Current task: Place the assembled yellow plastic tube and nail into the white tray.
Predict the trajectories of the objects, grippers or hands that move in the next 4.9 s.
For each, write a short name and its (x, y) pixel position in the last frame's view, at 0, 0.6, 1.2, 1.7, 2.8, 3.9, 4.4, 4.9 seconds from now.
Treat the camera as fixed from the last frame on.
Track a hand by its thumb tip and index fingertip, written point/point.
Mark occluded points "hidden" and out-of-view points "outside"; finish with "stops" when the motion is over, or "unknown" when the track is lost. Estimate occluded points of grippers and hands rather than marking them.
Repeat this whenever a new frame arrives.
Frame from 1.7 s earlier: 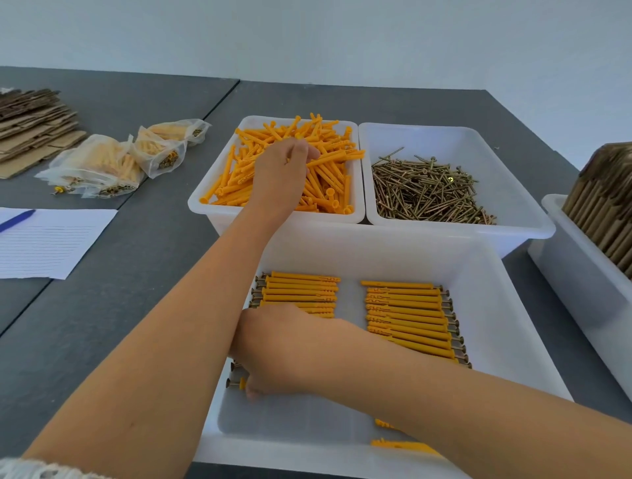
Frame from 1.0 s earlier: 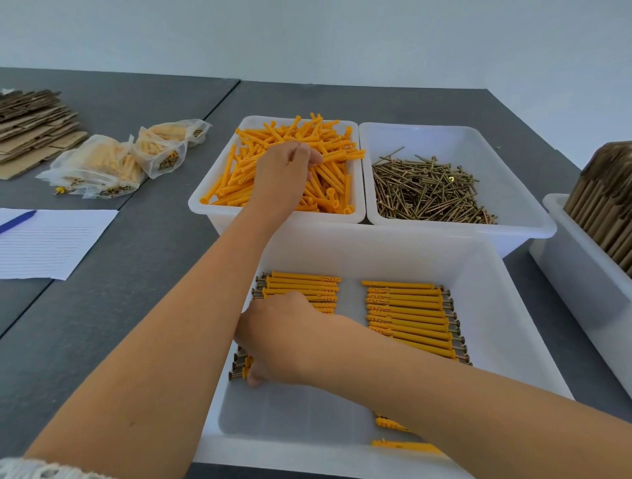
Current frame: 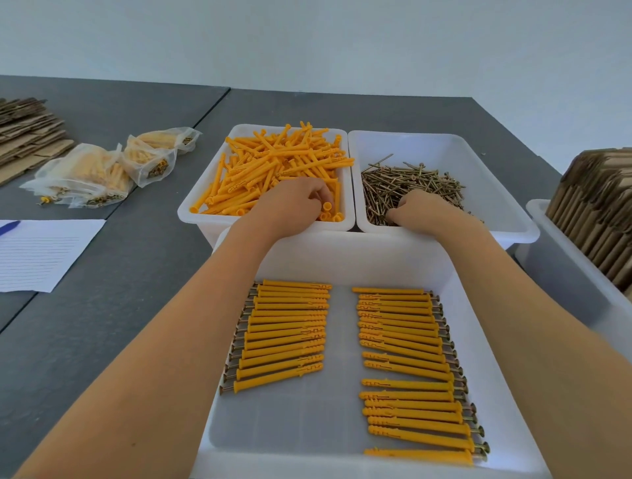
yellow plastic tube: (327, 206) (325, 201) (335, 178) (337, 173) (322, 190) hidden hidden (277, 382)
metal nail: hidden hidden (360, 165) (361, 151) (328, 138) hidden hidden (225, 397)
left hand: (312, 202)/(333, 207) (328, 202)/(342, 210) (331, 183)/(337, 181) (336, 178)/(337, 175) (325, 154)/(330, 161) (300, 143)/(314, 154) (300, 147)/(317, 158) (307, 161)/(320, 171)
right hand: (391, 213)/(406, 218) (402, 204)/(414, 218) (384, 122)/(371, 147) (393, 107)/(377, 132) (326, 167)/(324, 177) unknown

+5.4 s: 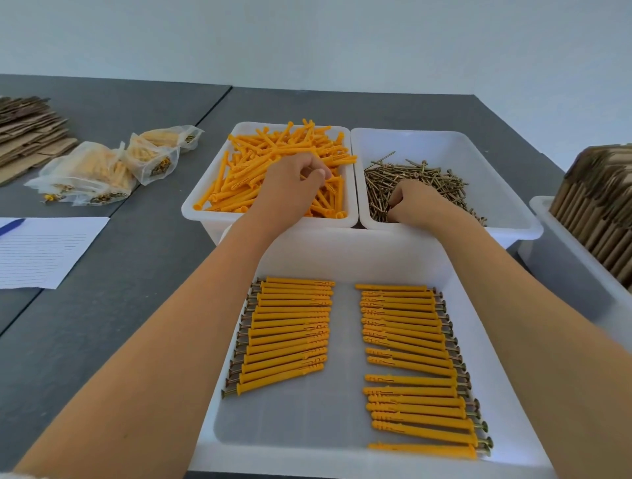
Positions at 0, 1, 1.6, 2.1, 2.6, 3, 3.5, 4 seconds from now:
yellow plastic tube: hidden hidden (339, 175) (332, 189) (339, 179) (340, 172) (340, 183) (332, 180)
metal nail: hidden (404, 150) (369, 156) (349, 170) (348, 160) (358, 154) (342, 157) (329, 148)
left hand: (317, 166)/(330, 172) (328, 205)/(345, 211) (336, 175)/(345, 186) (335, 174)/(341, 188) (334, 172)/(341, 180) (335, 172)/(344, 177) (335, 165)/(338, 180) (324, 152)/(336, 157)
right hand: (398, 214)/(395, 205) (403, 158)/(402, 159) (401, 137)/(379, 149) (369, 140)/(353, 160) (373, 120)/(361, 145) (387, 117)/(370, 141) (338, 159)/(341, 164) (335, 164)/(331, 169)

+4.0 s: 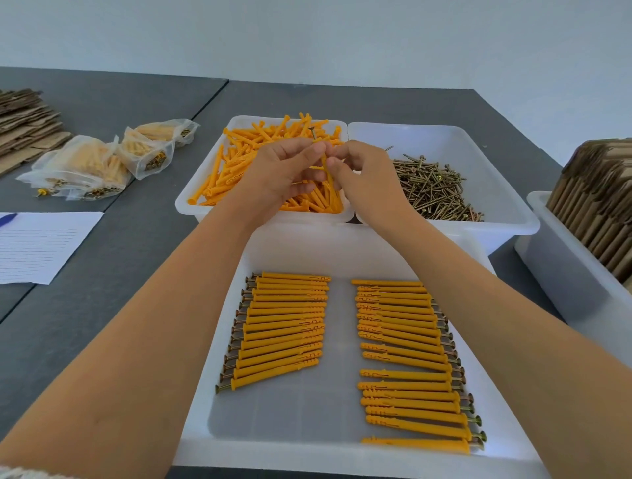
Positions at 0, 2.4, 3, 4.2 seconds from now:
yellow plastic tube: (328, 174) (275, 388) stops
metal nail: (324, 141) (220, 396) stops
left hand: (320, 146)/(332, 151) (302, 157)/(320, 165) (314, 199)/(334, 208) (305, 132)/(312, 144)
right hand: (330, 158)/(327, 163) (305, 180)/(316, 199) (389, 210)/(401, 213) (387, 150)/(383, 146)

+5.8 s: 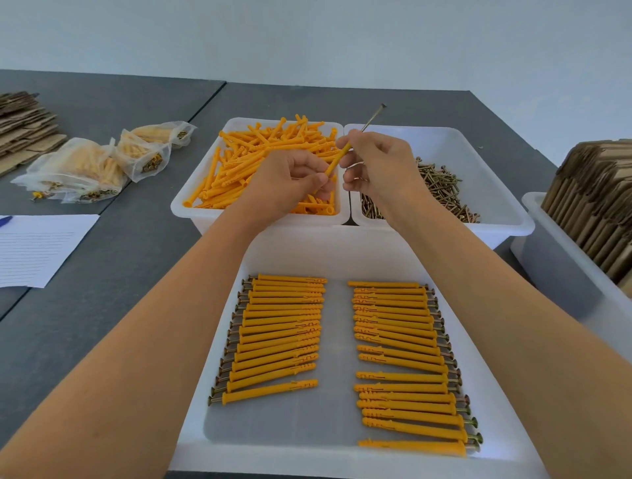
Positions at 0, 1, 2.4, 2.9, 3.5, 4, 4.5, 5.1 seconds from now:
yellow plastic tube: (337, 160) (288, 325) (273, 398) stops
metal nail: (370, 121) (242, 284) (219, 416) stops
yellow plastic tube: hidden hidden hidden hidden (327, 187) (326, 173) (326, 167) (331, 167)
left hand: (323, 177)/(328, 174) (288, 151)/(306, 159) (301, 165)/(319, 172) (323, 196)/(331, 192) (316, 189)/(334, 193) (324, 169)/(331, 180) (317, 171)/(328, 176) (326, 172)/(333, 175)
right hand: (351, 135)/(335, 150) (268, 322)/(285, 322) (352, 179)/(352, 192) (385, 211)/(395, 214) (389, 211)/(396, 213) (383, 205)/(394, 218) (383, 173)/(384, 189) (406, 133)/(389, 148)

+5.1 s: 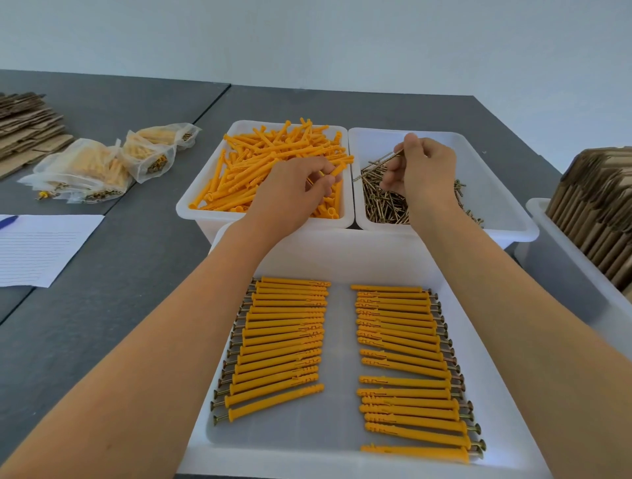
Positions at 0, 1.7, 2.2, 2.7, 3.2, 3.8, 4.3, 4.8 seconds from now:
yellow plastic tube: (336, 171) (359, 146) (275, 367) hidden hidden hidden (269, 412) (269, 412)
metal nail: (378, 165) (389, 115) hidden hidden hidden hidden (211, 428) (211, 428)
left hand: (331, 176)/(338, 178) (333, 161)/(338, 181) (284, 133)/(309, 151) unknown
right hand: (412, 138)/(394, 153) (364, 143)/(347, 155) (259, 351)/(274, 355) unknown

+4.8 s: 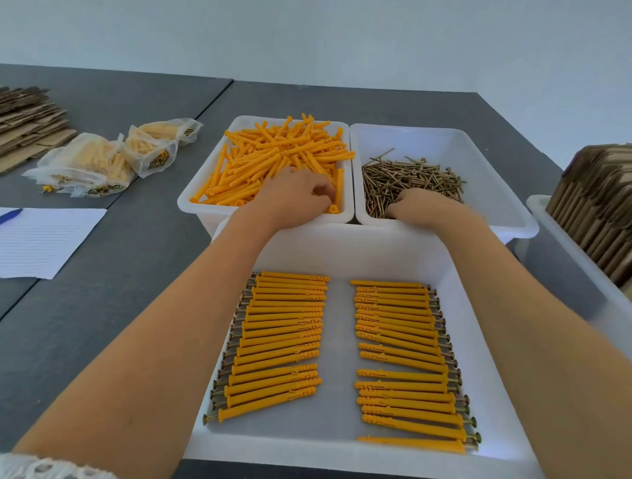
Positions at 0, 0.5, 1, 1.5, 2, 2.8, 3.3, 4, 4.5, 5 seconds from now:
yellow plastic tube: hidden hidden (328, 171) (334, 162) (335, 162) (305, 190) (291, 277) (268, 417) stops
metal nail: hidden hidden hidden (390, 144) (353, 139) (301, 140) (266, 247) (209, 420) stops
yellow plastic tube: hidden hidden hidden hidden hidden hidden hidden (320, 188) (327, 175) (324, 166)
left hand: (325, 198)/(338, 197) (321, 202)/(337, 205) (332, 174)/(338, 179) (333, 163)/(342, 175) (333, 165)/(335, 186) (285, 113)/(332, 130) (259, 115)/(293, 123) (328, 186)/(328, 199) (328, 178)/(333, 173) (328, 165)/(331, 168)
right hand: (390, 211)/(396, 218) (387, 211)/(391, 222) (404, 203)/(399, 210) (416, 118)/(390, 135) (366, 128)/(348, 142) (299, 193)/(310, 204) unknown

